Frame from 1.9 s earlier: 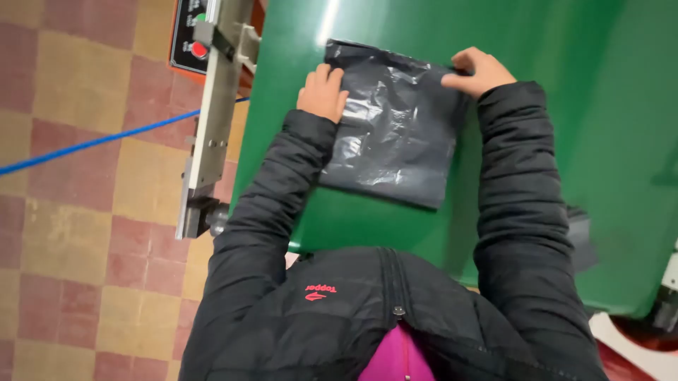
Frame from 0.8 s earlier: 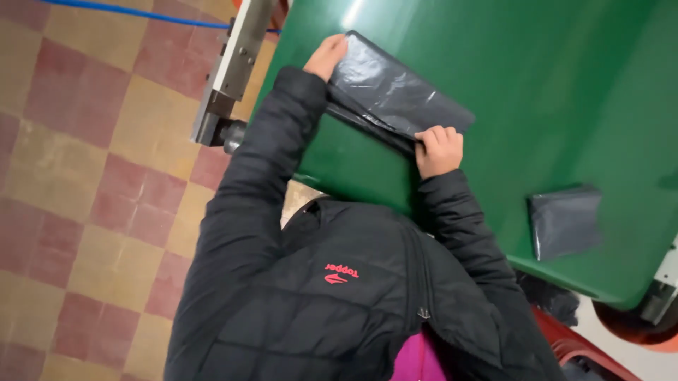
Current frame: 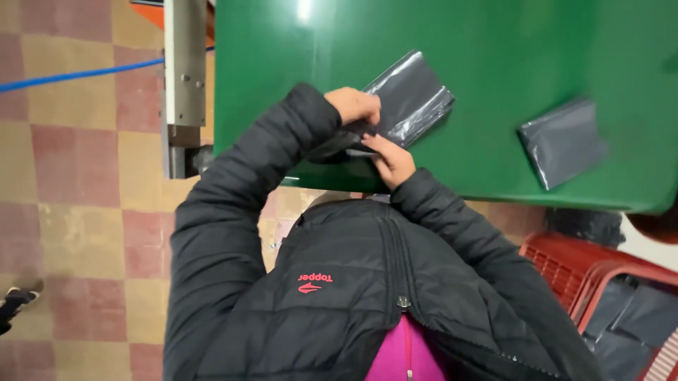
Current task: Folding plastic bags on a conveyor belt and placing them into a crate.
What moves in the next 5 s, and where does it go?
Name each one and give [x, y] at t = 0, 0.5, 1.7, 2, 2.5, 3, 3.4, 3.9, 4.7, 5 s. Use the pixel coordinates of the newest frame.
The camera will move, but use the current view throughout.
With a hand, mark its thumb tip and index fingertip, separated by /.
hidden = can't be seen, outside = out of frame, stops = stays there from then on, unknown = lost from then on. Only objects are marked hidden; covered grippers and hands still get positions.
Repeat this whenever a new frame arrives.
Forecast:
dark gray plastic bag: [394, 108] [406, 116] [511, 71] [619, 125] [629, 235] [620, 277] stops
dark gray plastic bag: [563, 143] [563, 143] [511, 81] [631, 135] [597, 229] hidden hidden hidden hidden hidden
dark gray plastic bag: hidden hidden hidden hidden hidden hidden [564, 57] [513, 81] [473, 87] [482, 82]
left hand: [369, 120]/[371, 121] [383, 97]/[367, 93] [495, 57]/[485, 41] [628, 120]/[660, 110] [633, 200]/[650, 192] [513, 172]/[521, 155] [484, 179]/[504, 143] [476, 177]/[484, 170] [418, 27]/[407, 26] [439, 29]/[429, 19]
right hand: [376, 155]/[367, 143] [414, 138]/[406, 128] [544, 78]/[585, 51] [621, 128]/[656, 103] [635, 255]/[643, 248] outside [518, 165]/[519, 157] [513, 182]/[522, 173] [534, 35]/[560, 20] [520, 39]/[538, 15]

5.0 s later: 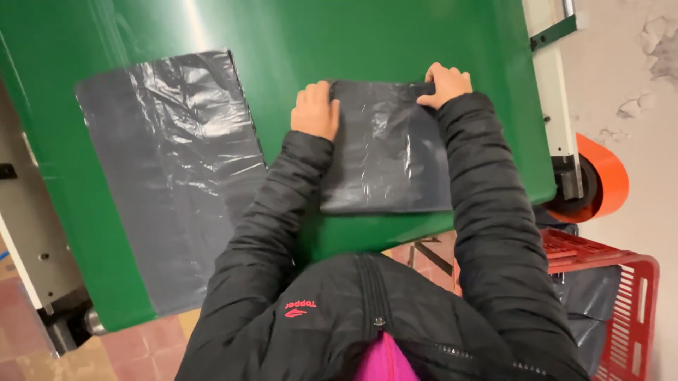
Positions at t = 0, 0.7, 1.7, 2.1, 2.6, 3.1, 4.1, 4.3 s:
dark gray plastic bag: [383, 146] [383, 193] [413, 211] [400, 217] [360, 177] stops
dark gray plastic bag: [172, 178] [172, 178] [172, 178] [172, 178] [167, 165] [177, 186] [217, 119] [223, 119]
left hand: [338, 101]/[328, 93] [293, 148]/[334, 151] [383, 174]/[379, 185] [374, 178]/[363, 177] [114, 237]/[112, 242] [136, 272]/[132, 266] [170, 111]/[156, 97] [199, 122]/[180, 96]
right hand: [420, 101]/[431, 81] [423, 213]/[418, 203] [412, 220]/[410, 210] [410, 212]/[414, 211] [275, 252]/[272, 251] [260, 272]/[265, 262] [260, 69]/[264, 48] [265, 74]/[267, 55]

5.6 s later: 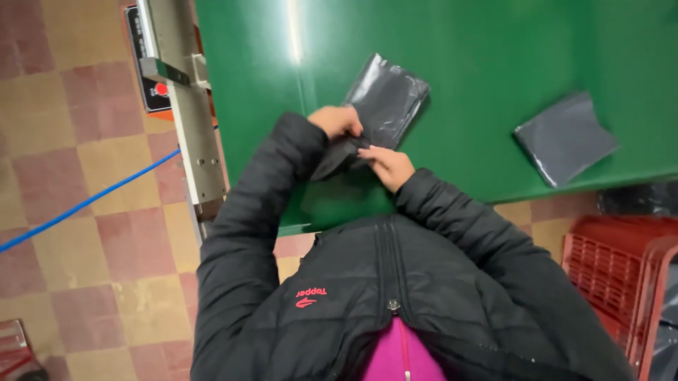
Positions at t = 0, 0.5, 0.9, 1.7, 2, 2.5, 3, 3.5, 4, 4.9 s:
dark gray plastic bag: [565, 139] [565, 139] [565, 139] outside outside outside hidden hidden hidden hidden
dark gray plastic bag: [379, 111] [376, 105] [531, 89] [580, 69] outside outside outside [677, 297] hidden hidden
dark gray plastic bag: hidden hidden hidden hidden hidden hidden hidden hidden outside [613, 65]
left hand: [353, 113]/[355, 128] [351, 90]/[334, 90] [521, 83]/[516, 75] [574, 54]/[568, 46] outside [655, 165]/[669, 153] [625, 155]/[634, 146] [600, 156]/[606, 145] [567, 163]/[595, 133] [581, 180]/[587, 171]
right hand: [370, 165]/[364, 157] [394, 115]/[400, 114] [556, 98]/[583, 86] [620, 87]/outside outside outside outside [676, 304]/outside [633, 189]/[642, 168] [608, 189]/[653, 175]

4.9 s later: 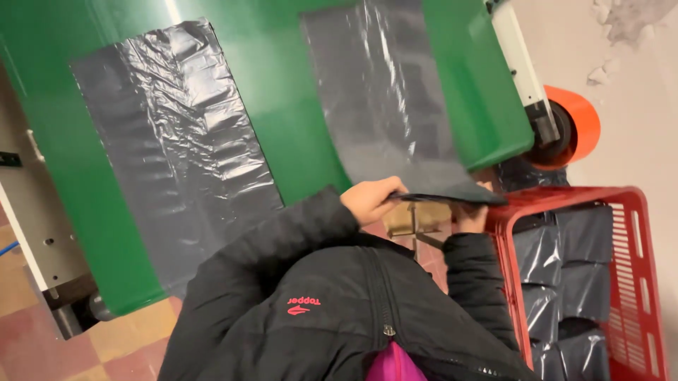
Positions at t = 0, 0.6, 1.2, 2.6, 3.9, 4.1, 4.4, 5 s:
dark gray plastic bag: [383, 104] [380, 106] [383, 93] [392, 125] [410, 154] stops
dark gray plastic bag: [175, 148] [175, 148] [175, 148] [175, 148] [166, 140] [163, 146] [157, 147] [223, 126]
left hand: [398, 203]/[402, 194] [325, 48]/[316, 47] [363, 65]/[357, 46] [373, 152]/[368, 151] [182, 255]/[156, 224] [138, 246]/[135, 231] [118, 242]/[122, 228] [163, 85]/[161, 78]
right hand: [450, 201]/[475, 181] [433, 48]/[444, 32] [415, 41]/[421, 22] [371, 172]/[364, 161] [241, 239]/[211, 220] [227, 243]/[202, 225] [225, 220]/[207, 205] [255, 83]/[257, 69]

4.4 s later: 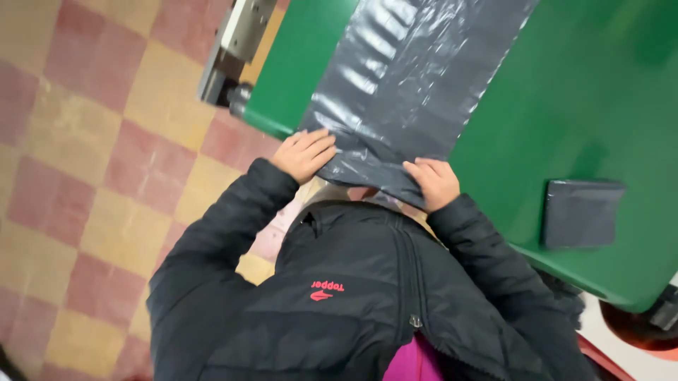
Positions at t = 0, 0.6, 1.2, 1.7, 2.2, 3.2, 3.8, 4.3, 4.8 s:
dark gray plastic bag: [582, 214] [582, 214] [582, 214] [582, 214] [582, 214] [582, 214] [557, 135] [567, 130] [593, 255]
dark gray plastic bag: [413, 85] [434, 78] [430, 83] [427, 77] [422, 105] [436, 131] [607, 137] [605, 135] outside
left hand: [321, 155]/[336, 145] [409, 12]/[408, 4] [405, 19]/outside [343, 34]/[377, 45] [368, 129]/[370, 120] [421, 109]/[413, 102] [596, 109]/[585, 98] [591, 115]/[594, 99] outside
right hand: [414, 182]/[409, 160] [497, 56]/[505, 41] [460, 57]/[469, 40] [475, 93]/[475, 83] [442, 139]/[441, 125] [431, 147]/[425, 137] [618, 150]/[651, 151] [628, 147]/outside outside

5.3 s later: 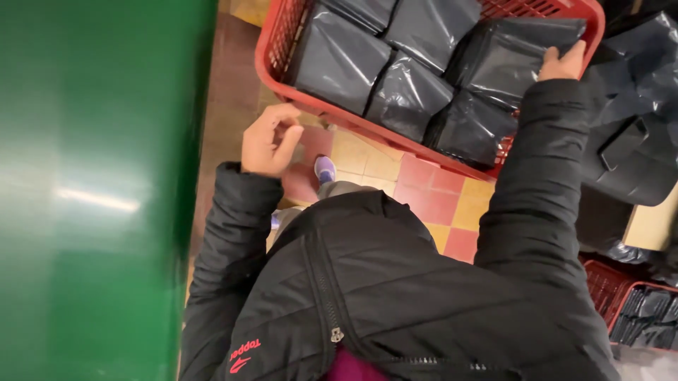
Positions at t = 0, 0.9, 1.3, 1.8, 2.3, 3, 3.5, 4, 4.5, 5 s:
dark gray plastic bag: hidden outside outside [36, 173] [41, 129] [57, 86] [33, 95] [38, 101] [11, 107] [63, 101]
left hand: [298, 128]/[296, 112] [257, 157]/[246, 147] [233, 176]/[196, 160] [190, 198]/[183, 192] [5, 148]/outside [6, 106]/[0, 108] [102, 88]/[63, 65] [42, 138]/[70, 117] [114, 143]/[106, 145] [67, 96]/[114, 108]
right hand: [555, 43]/[580, 31] [514, 64]/[522, 29] [359, 81]/[357, 77] [279, 118]/[269, 80] [129, 25]/[112, 13] outside outside [118, 81]/[109, 83] [102, 89]/[88, 89] [149, 103]/[135, 97]

